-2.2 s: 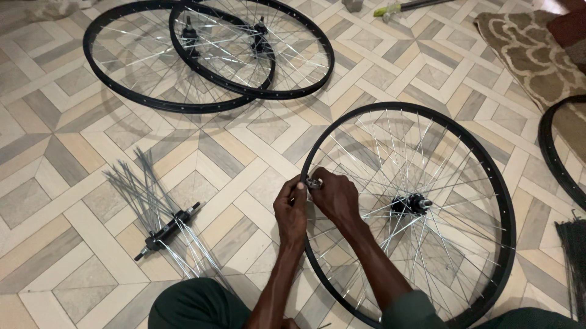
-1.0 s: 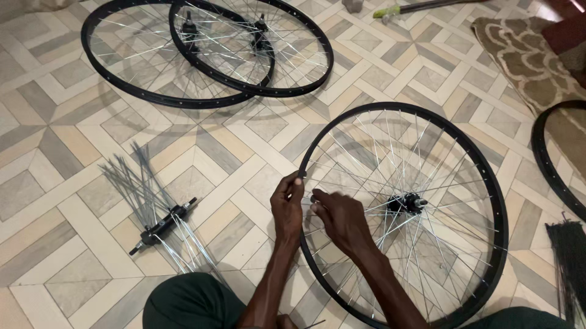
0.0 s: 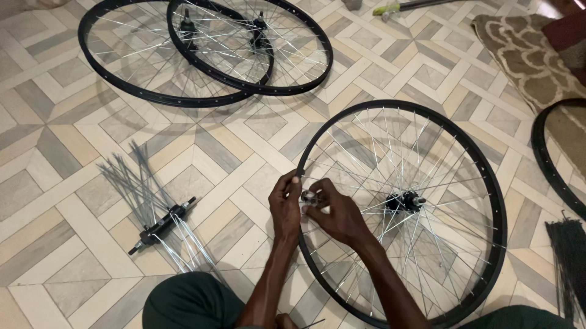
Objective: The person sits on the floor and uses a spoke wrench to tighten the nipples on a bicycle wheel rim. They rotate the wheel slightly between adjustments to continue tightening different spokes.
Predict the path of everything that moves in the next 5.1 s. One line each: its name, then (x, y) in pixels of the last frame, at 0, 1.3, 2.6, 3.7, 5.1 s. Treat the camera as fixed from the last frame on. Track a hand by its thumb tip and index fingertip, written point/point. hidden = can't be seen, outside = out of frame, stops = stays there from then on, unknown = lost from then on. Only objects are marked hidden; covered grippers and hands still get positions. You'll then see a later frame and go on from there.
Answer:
round silver spoke wrench: (309, 196) (307, 198) (315, 182) stops
right hand: (305, 210)/(314, 192) (310, 202)/(317, 193) (311, 189)/(317, 181) (309, 189)/(307, 174) (305, 188)/(312, 182)

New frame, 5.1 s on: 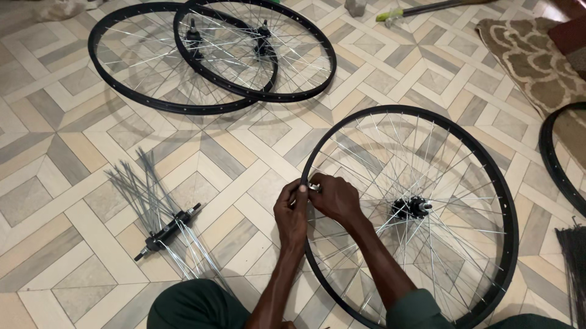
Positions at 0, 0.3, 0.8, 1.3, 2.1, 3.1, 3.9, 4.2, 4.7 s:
round silver spoke wrench: (314, 187) (314, 185) (312, 183) (315, 185) (315, 184) (311, 183) (321, 197) (311, 199) (311, 198)
right hand: (307, 191)/(313, 185) (314, 191)/(323, 182) (314, 187)/(319, 186) (308, 190)/(313, 181) (312, 188)/(320, 179) (312, 179)/(319, 182) (321, 206)/(320, 193) (309, 203)/(314, 193) (310, 199)/(317, 190)

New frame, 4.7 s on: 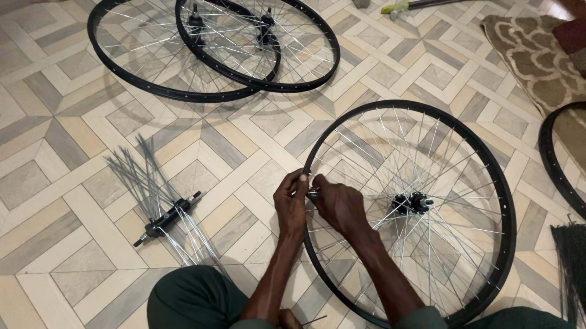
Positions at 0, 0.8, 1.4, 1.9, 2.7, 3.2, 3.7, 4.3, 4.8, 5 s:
round silver spoke wrench: (313, 193) (315, 188) (312, 192) (315, 191) (316, 175) (319, 166) (325, 167) (320, 182) stops
left hand: (305, 177)/(306, 172) (305, 177)/(306, 172) (304, 177)/(306, 172) (304, 177)/(305, 173) (305, 176)/(308, 170) (304, 180)/(306, 173) (303, 177)/(304, 184) stops
right hand: (313, 194)/(319, 186) (313, 197)/(322, 184) (315, 192)/(319, 182) (310, 197)/(320, 186) (312, 179)/(321, 171) (316, 164)/(319, 167) (318, 172)/(332, 162) (320, 188)/(320, 178) (311, 190)/(317, 179) (315, 183)/(319, 170)

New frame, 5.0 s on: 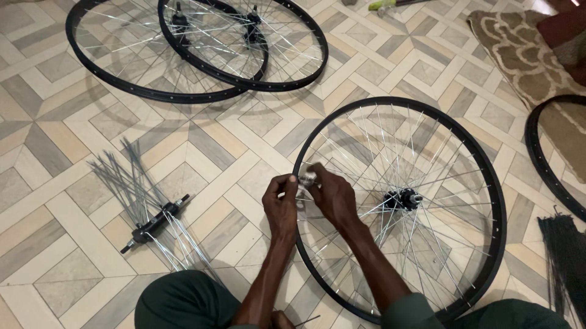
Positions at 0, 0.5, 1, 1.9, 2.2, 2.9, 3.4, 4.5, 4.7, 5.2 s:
round silver spoke wrench: (309, 179) (308, 181) (305, 182) (318, 195) (304, 198) (304, 201) (303, 199) (303, 200) (303, 197) (307, 169)
right hand: (306, 183)/(309, 169) (305, 185)/(310, 169) (303, 189)/(309, 182) (314, 206)/(316, 185) (304, 207)/(305, 190) (298, 216)/(308, 195) (301, 215)/(309, 195) (303, 210)/(312, 194) (304, 200)/(310, 194) (303, 175)/(314, 163)

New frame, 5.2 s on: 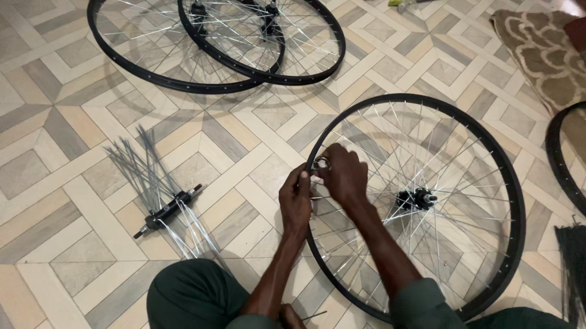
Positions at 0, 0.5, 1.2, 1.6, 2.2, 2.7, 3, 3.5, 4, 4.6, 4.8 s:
round silver spoke wrench: (321, 164) (323, 173) (327, 192) (322, 194) (326, 235) (326, 235) (324, 233) (304, 307) (355, 212) (355, 204) (350, 199)
left hand: (306, 173)/(310, 164) (307, 174)/(308, 183) (309, 174)/(310, 181) (308, 174)/(309, 181) (305, 177)/(309, 179) (308, 171)/(309, 178) (305, 171)/(307, 180) (306, 170)/(309, 180) (310, 171)/(312, 180) stops
right hand: (317, 170)/(329, 159) (315, 171)/(328, 167) (324, 202)/(327, 183) (324, 194)/(326, 193) (310, 178)/(316, 171) (316, 310)/(313, 284) (322, 268)/(332, 233) (309, 304)/(309, 304) (345, 223)/(354, 199) (340, 212)/(350, 195) (343, 213)/(349, 189)

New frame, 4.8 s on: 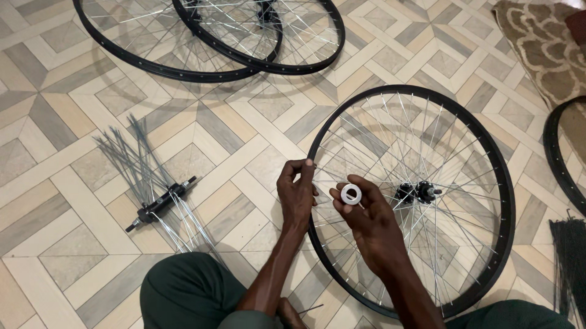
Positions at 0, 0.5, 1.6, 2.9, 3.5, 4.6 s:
round silver spoke wrench: (351, 194) (344, 179) (317, 175) stops
right hand: (344, 207)/(349, 183) (336, 191)/(341, 170) (311, 184)/(319, 170) (313, 174)/(322, 172) (313, 178)/(325, 170) (318, 173)/(326, 165)

